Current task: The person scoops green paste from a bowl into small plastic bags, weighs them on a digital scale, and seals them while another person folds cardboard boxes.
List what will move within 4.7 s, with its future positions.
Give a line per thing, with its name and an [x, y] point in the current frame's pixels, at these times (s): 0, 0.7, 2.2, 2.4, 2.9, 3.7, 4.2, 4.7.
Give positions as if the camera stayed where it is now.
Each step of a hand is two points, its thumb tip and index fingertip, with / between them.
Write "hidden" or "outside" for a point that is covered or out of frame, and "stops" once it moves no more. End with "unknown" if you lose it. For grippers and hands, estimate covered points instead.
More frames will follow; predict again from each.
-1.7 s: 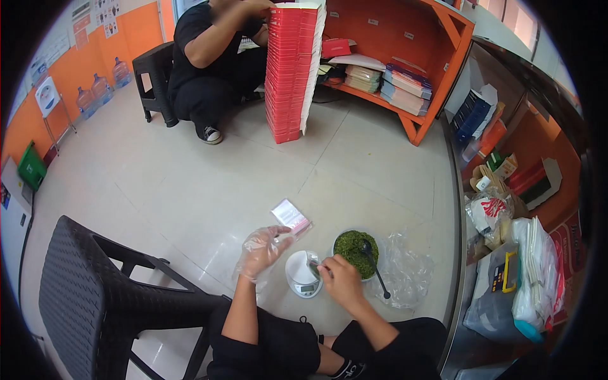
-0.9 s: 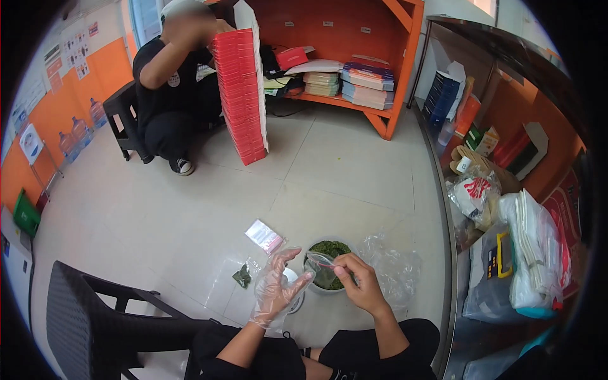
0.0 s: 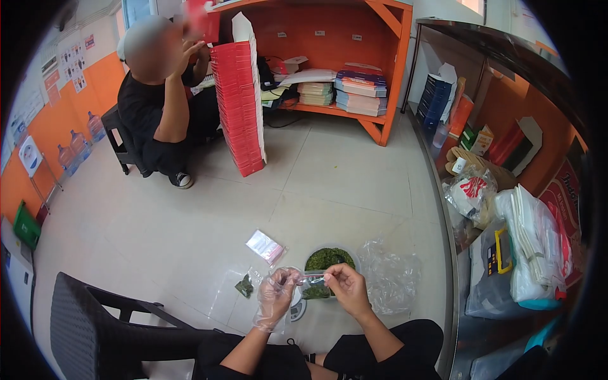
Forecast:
small clear zip bag of green paste: [314, 284] [312, 291] [309, 292] [304, 289] [265, 299] [248, 281] stops
pink and white pack of plastic bags: [265, 246] [265, 246] [265, 246] [265, 246] [265, 246] [265, 246] [261, 245] [251, 243]
left hand: [297, 276]/[298, 276] [303, 283]/[305, 283] [309, 287]/[308, 285] [297, 280]/[297, 280] [170, 260]/[179, 254] [179, 257]/[186, 252] [184, 257]/[189, 251] [187, 257]/[192, 252]
right hand: [326, 275]/[325, 275] [317, 284]/[318, 283] [316, 288]/[320, 287] [317, 284]/[321, 284] [275, 296]/[271, 295] [280, 260]/[281, 257] [274, 254]/[275, 249] [266, 253]/[264, 249]

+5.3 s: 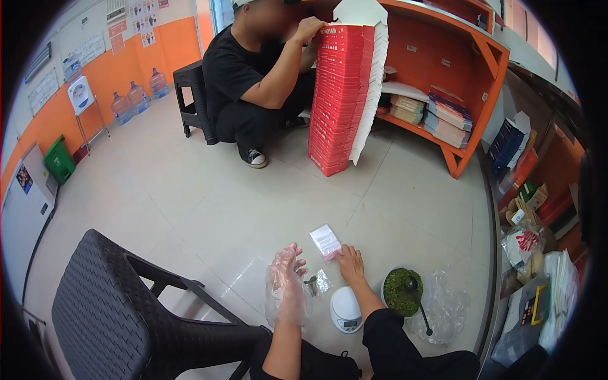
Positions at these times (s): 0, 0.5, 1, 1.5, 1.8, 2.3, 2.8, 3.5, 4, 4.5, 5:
small clear zip bag: hidden hidden hidden hidden [359, 259] [386, 244] [411, 299] [414, 301] [406, 300] stops
pink and white pack of plastic bags: [327, 242] [338, 244] [356, 259] [358, 261] [360, 260] stops
left hand: [291, 251]/[293, 246] [294, 250]/[296, 246] [302, 253]/[305, 248] [314, 254]/[314, 250] [326, 258]/[323, 254] [350, 276]/[341, 267] [396, 300]/[394, 289] [406, 310]/[406, 306] [395, 303]/[389, 303] [399, 297]/[397, 293] [394, 292]/[395, 285]
right hand: [340, 260]/[338, 256] [340, 260]/[339, 261] [348, 272]/[351, 273] [356, 270]/[356, 270] [366, 263]/[366, 261] [396, 243]/[398, 241] [425, 304]/[418, 306] [405, 315]/[407, 319] [407, 312]/[414, 314] [417, 304]/[419, 304] [420, 300]/[414, 305]

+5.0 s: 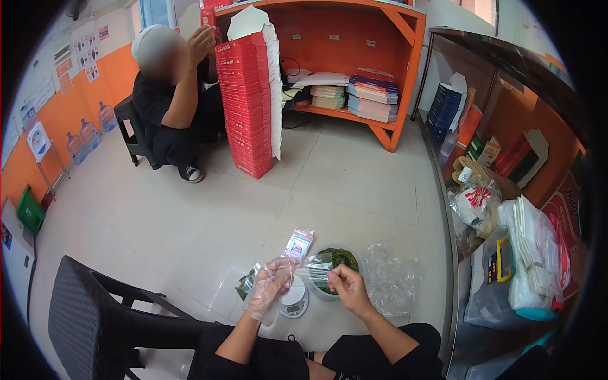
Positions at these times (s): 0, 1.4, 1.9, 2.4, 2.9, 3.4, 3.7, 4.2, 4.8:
small clear zip bag: [313, 273] [306, 281] [295, 278] stops
black long-handled spoon: hidden [354, 282] [357, 270] [357, 283] [363, 274] [361, 279] [357, 279] [363, 281] [366, 276]
left hand: [291, 270]/[296, 264] [317, 288]/[311, 270] [307, 282]/[299, 261] [305, 281]/[297, 260] [308, 281]/[302, 258] [305, 280]/[301, 258] [305, 281]/[302, 257] [305, 280]/[299, 257] [301, 278]/[296, 260]
right hand: [329, 276]/[327, 281] [365, 296]/[373, 290] [359, 275]/[359, 271] [367, 296]/[358, 285] [366, 280]/[364, 277] [373, 280]/[367, 279] [372, 281]/[367, 282] [376, 281]/[371, 282] [381, 279]/[376, 279]

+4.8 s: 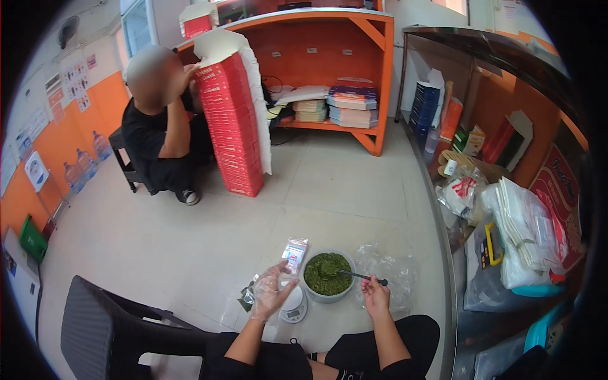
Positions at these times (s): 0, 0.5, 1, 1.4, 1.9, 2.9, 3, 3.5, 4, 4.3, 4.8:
small clear zip bag: [287, 278] [334, 265] [346, 270] [346, 268] [342, 268] [336, 275] [338, 275] [345, 278] [353, 268] [364, 261] [352, 266]
black long-handled spoon: [356, 275] [371, 258] [351, 244] [351, 249] [348, 253] [354, 267] [356, 267] [350, 269] stops
left hand: [294, 281]/[287, 264] [332, 265]/[333, 246] [344, 267]/[336, 244] [342, 266]/[332, 244] [341, 260]/[329, 241] [325, 257]/[318, 245] [327, 257]/[318, 246] [333, 257]/[326, 247] [326, 266]/[318, 248] [332, 265]/[331, 245] [328, 254]/[327, 248]
right hand: [373, 276]/[368, 277] [397, 258]/[390, 259] [358, 238]/[360, 238] [357, 246]/[359, 247] [358, 257]/[358, 254] [362, 263]/[367, 262] [365, 265]/[376, 261] [339, 268]/[340, 266] [358, 257]/[361, 255] [361, 254]/[363, 254] [353, 256]/[353, 255]

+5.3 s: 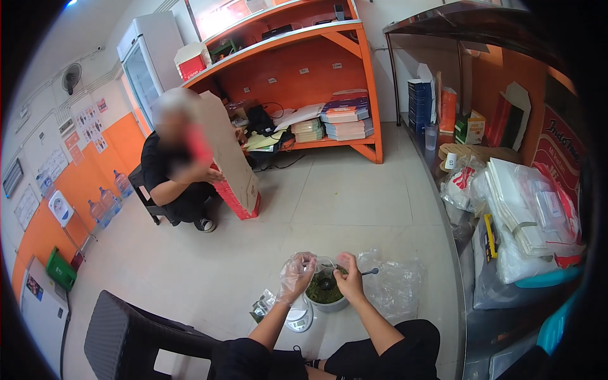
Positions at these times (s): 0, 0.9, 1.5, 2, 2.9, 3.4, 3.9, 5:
small clear zip bag: [325, 274] [323, 270] [267, 303] [262, 304] [266, 302] [265, 303] [246, 283] [252, 285]
left hand: [315, 260]/[312, 259] [306, 259]/[305, 256] [222, 277]/[222, 275] [229, 276]/[230, 275] [235, 278]/[235, 277] [252, 287]/[251, 284] [283, 292]/[288, 289] [270, 281]/[276, 281]
right hand: [333, 271]/[335, 262] [334, 261]/[336, 260] [309, 299]/[311, 300] [304, 314]/[307, 315] [323, 330]/[323, 333] [293, 307]/[298, 310] [288, 279]/[290, 278] [288, 282]/[291, 280]

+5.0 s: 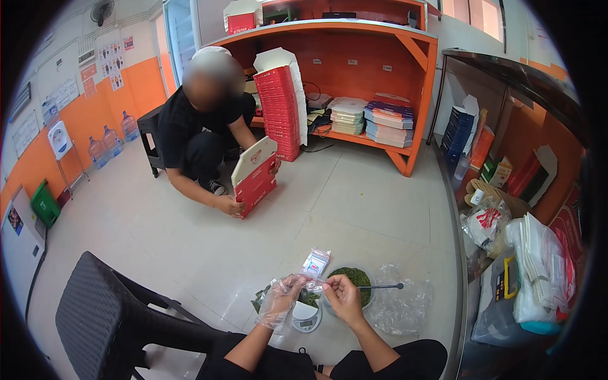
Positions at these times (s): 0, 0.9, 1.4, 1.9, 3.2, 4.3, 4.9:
small clear zip bag: [310, 293] [316, 298] [313, 300] [314, 301] [287, 305] [261, 321] [251, 292]
left hand: [304, 280]/[310, 281] [311, 287]/[315, 287] [310, 287]/[311, 287] [315, 294]/[312, 293] [292, 285]/[295, 284] [195, 265]/[199, 263] [213, 257]/[216, 255]
right hand: [325, 285]/[328, 284] [325, 286]/[326, 285] [320, 291]/[323, 289] [319, 295]/[322, 294] [315, 296]/[320, 291] [277, 319]/[278, 320] [304, 277]/[310, 268]

